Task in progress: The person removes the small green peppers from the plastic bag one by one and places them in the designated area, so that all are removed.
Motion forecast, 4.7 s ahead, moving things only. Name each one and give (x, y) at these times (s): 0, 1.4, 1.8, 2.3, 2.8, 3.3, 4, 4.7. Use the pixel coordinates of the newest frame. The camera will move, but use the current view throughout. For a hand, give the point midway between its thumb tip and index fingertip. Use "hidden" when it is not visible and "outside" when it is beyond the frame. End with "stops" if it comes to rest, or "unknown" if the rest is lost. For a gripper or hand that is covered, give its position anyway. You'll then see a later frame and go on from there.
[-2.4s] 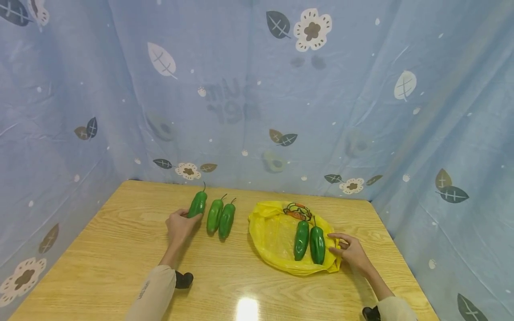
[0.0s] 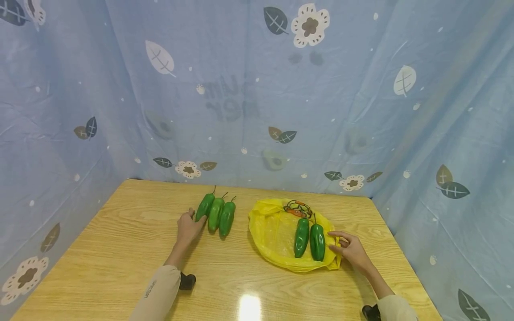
left hand: (199, 213) (248, 215) (266, 217) (279, 219) (301, 228) (305, 232) stops

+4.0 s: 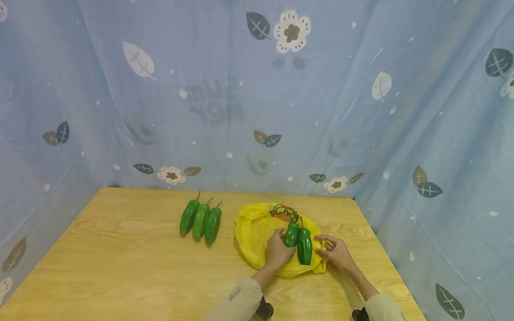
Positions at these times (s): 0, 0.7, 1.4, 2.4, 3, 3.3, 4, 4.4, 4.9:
green pepper: (291, 237) (285, 233) (278, 225) (263, 213) (237, 206) (225, 205) (199, 204) (180, 206) (172, 210)
left hand: (292, 239) (289, 238) (281, 231) (265, 219) (239, 212) (228, 211) (200, 211) (181, 211) (174, 215)

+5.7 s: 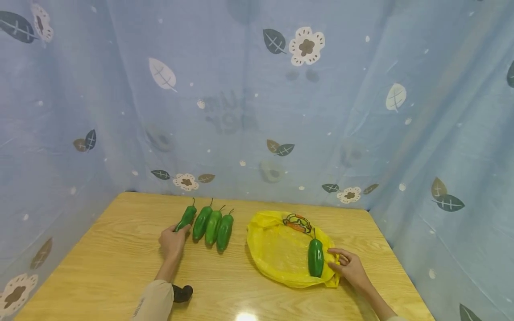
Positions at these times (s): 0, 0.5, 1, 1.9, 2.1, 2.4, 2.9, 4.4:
left hand: (185, 226) (189, 229) (190, 228) (186, 226) (185, 225) (186, 219) (217, 220) (301, 245)

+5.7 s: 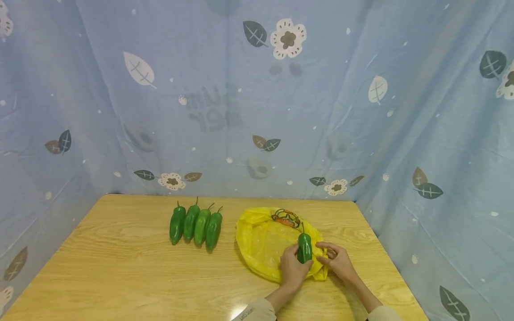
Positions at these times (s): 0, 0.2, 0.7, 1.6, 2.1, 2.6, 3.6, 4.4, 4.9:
green pepper: (304, 251) (305, 251) (304, 246) (300, 242) (301, 246) (291, 228) (238, 202) (197, 200) (174, 202)
left hand: (309, 255) (312, 260) (308, 257) (303, 247) (303, 249) (294, 232) (240, 206) (198, 205) (173, 207)

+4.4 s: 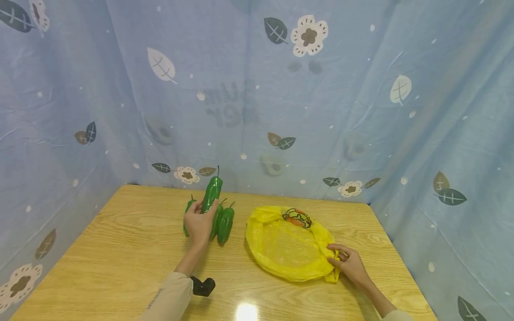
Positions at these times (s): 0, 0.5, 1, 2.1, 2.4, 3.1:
green pepper: (211, 194) (189, 195) (170, 199) (170, 210) (173, 211) (177, 212)
left hand: (212, 200) (188, 200) (170, 204) (169, 216) (171, 218) (175, 217)

